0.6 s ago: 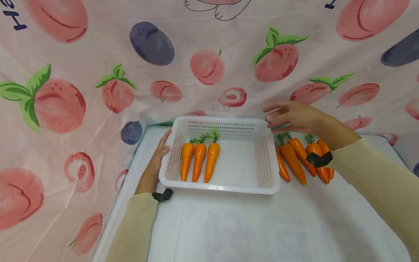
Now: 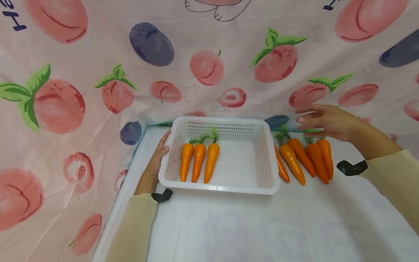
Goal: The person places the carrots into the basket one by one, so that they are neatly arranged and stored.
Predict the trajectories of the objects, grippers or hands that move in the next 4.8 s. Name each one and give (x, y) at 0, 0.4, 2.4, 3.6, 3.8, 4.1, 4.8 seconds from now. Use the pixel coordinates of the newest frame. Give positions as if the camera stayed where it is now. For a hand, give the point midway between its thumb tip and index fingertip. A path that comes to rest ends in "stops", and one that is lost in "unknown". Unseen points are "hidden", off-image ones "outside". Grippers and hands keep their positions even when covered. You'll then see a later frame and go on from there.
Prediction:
orange toy carrot: (326, 156) (326, 156) hidden (332, 155) (333, 154) (333, 151) (326, 146)
right hand: (299, 115) (311, 120) unknown

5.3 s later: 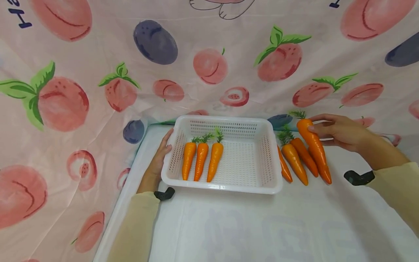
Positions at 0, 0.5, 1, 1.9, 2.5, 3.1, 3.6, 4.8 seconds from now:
orange toy carrot: (311, 138) (280, 134) (255, 135) (220, 141) (211, 148) (208, 150) (210, 154) (210, 160)
right hand: (308, 123) (277, 120) (250, 120) (221, 126) (214, 134) (211, 136) (214, 141) (216, 144)

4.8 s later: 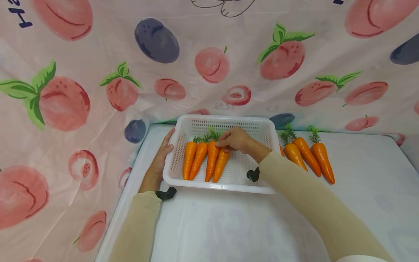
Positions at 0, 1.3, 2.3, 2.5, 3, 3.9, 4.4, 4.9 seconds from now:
orange toy carrot: (283, 153) (283, 153) (283, 153) (283, 153) (283, 153) (289, 159) (291, 161) (294, 152)
right hand: (217, 144) (252, 123) (286, 130) (285, 138) (283, 143) (279, 151) (280, 153) (285, 148)

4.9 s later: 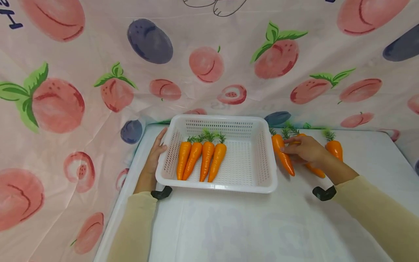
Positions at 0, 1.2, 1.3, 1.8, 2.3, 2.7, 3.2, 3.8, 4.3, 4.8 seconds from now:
orange toy carrot: (282, 154) (281, 130) (277, 130) (252, 129) (236, 129) (223, 132) (208, 140) (202, 149) (204, 154) (204, 159)
right hand: (281, 146) (282, 120) (278, 119) (253, 118) (237, 119) (225, 119) (209, 128) (204, 138) (207, 143) (211, 147)

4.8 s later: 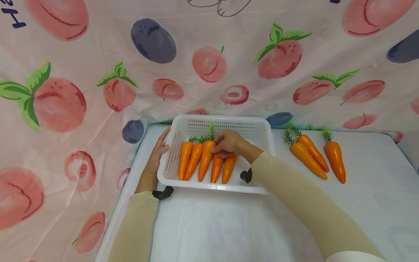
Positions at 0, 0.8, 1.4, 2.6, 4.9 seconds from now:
right hand: (213, 147) (218, 143) (232, 133) (293, 118) unknown

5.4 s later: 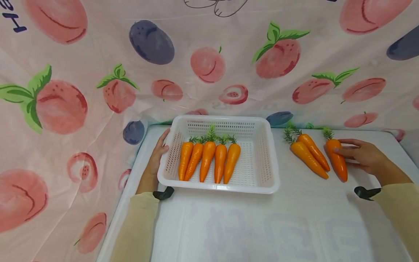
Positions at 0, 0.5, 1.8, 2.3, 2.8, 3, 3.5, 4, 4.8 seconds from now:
orange toy carrot: (337, 159) hidden (313, 137) (295, 132) (274, 132) (266, 131) (246, 133) (233, 137) (216, 148)

